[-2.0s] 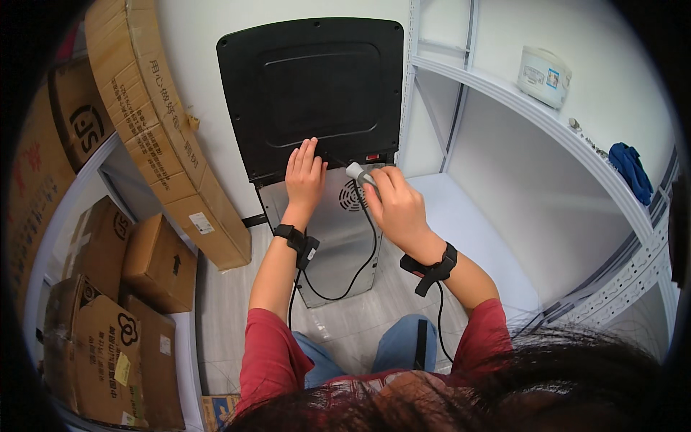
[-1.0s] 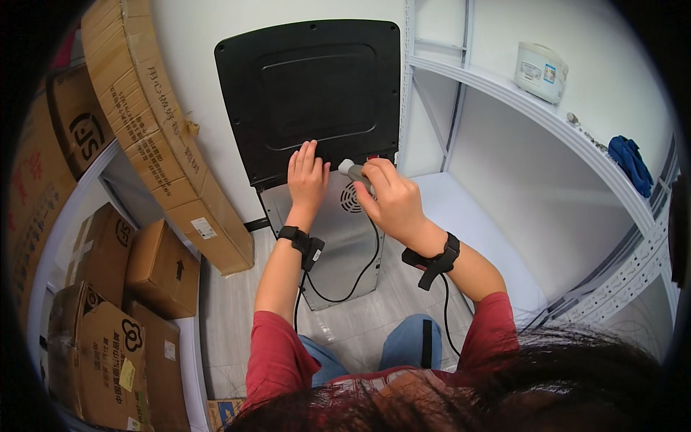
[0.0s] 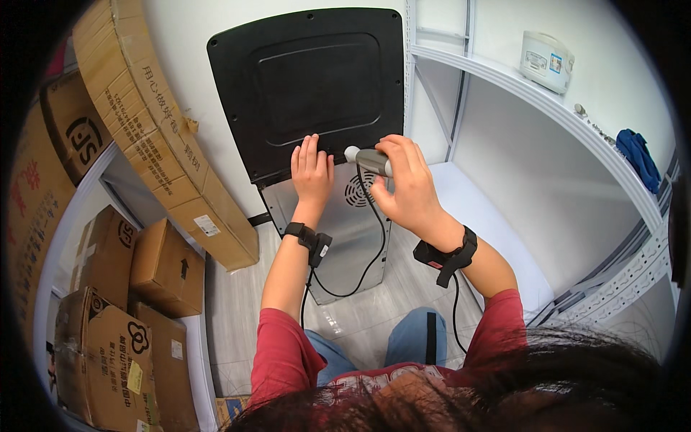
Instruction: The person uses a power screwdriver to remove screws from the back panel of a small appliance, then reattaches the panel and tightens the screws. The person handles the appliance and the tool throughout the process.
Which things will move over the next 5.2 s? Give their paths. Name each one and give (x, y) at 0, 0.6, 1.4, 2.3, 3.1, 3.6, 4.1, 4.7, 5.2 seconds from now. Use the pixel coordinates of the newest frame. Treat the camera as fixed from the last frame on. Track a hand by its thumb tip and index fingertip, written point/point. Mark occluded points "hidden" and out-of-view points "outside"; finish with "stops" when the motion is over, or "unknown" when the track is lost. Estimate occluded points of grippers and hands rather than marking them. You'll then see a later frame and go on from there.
gray power screwdriver: (371, 161) (368, 162) (367, 163) (368, 161) (366, 156) (353, 155) (351, 151) (361, 155) (354, 154)
right hand: (367, 167)/(381, 141) (371, 179)/(371, 151) (375, 175)/(374, 151) (377, 173)/(378, 151) (358, 166)/(374, 148) (343, 160)/(352, 144) (347, 159)/(355, 140) (368, 170)/(366, 149) (363, 166)/(357, 146)

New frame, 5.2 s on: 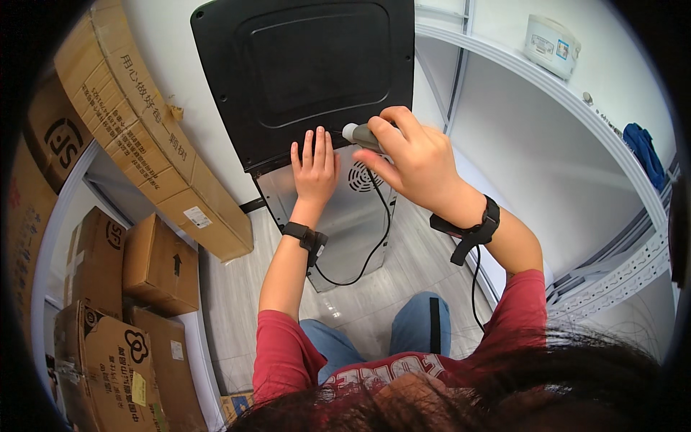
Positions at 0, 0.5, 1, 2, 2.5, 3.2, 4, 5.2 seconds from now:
right hand: (379, 151)/(374, 129) (370, 147)/(375, 116) (362, 145)/(374, 122) (367, 153)/(368, 128) (381, 145)/(380, 124) (364, 148)/(377, 116) (360, 148)/(370, 113) (375, 149)/(379, 119)

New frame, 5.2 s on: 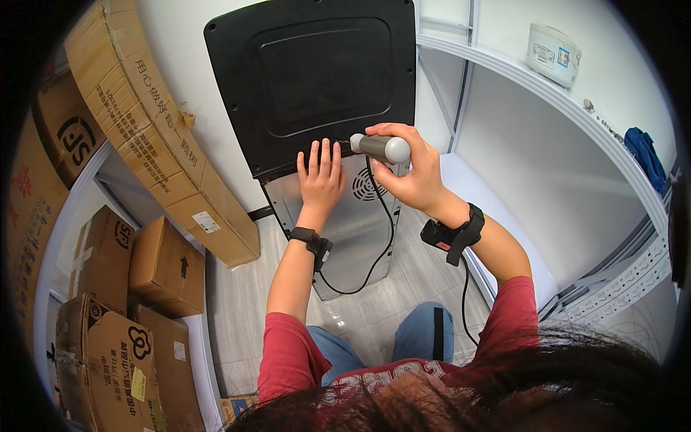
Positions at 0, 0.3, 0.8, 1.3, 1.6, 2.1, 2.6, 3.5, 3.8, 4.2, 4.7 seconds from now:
gray power screwdriver: (379, 147) (382, 149) (381, 150) (380, 149) (382, 155) (387, 165) (389, 156) (369, 131) (364, 132) (362, 113) (357, 109)
left hand: (339, 165)/(336, 143) (339, 165)/(336, 143) (338, 165)/(335, 145) (339, 165)/(332, 142) (338, 164)/(332, 142) (337, 164)/(336, 146) (337, 165)/(336, 145) (336, 164)/(335, 144) (338, 150)/(330, 122) (347, 136)/(346, 120) (347, 134)/(341, 122)
right hand: (375, 158)/(378, 129) (376, 160)/(380, 132) (376, 159)/(378, 131) (377, 161)/(380, 131) (377, 169)/(379, 139) (378, 177)/(394, 150) (381, 168)/(399, 141) (362, 137)/(367, 115) (354, 134)/(359, 119) (351, 127)/(365, 97) (353, 123)/(356, 89)

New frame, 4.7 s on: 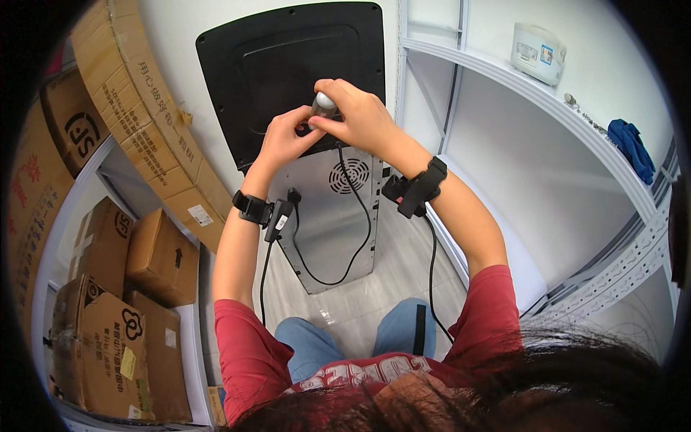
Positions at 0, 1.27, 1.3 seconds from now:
gray power screwdriver: (323, 107) (352, 131) (352, 131)
left hand: (317, 130)/(313, 119) (298, 148)/(304, 135) (298, 148)/(304, 135)
right hand: (315, 118)/(317, 89) (345, 139)/(362, 114) (345, 138)/(363, 113)

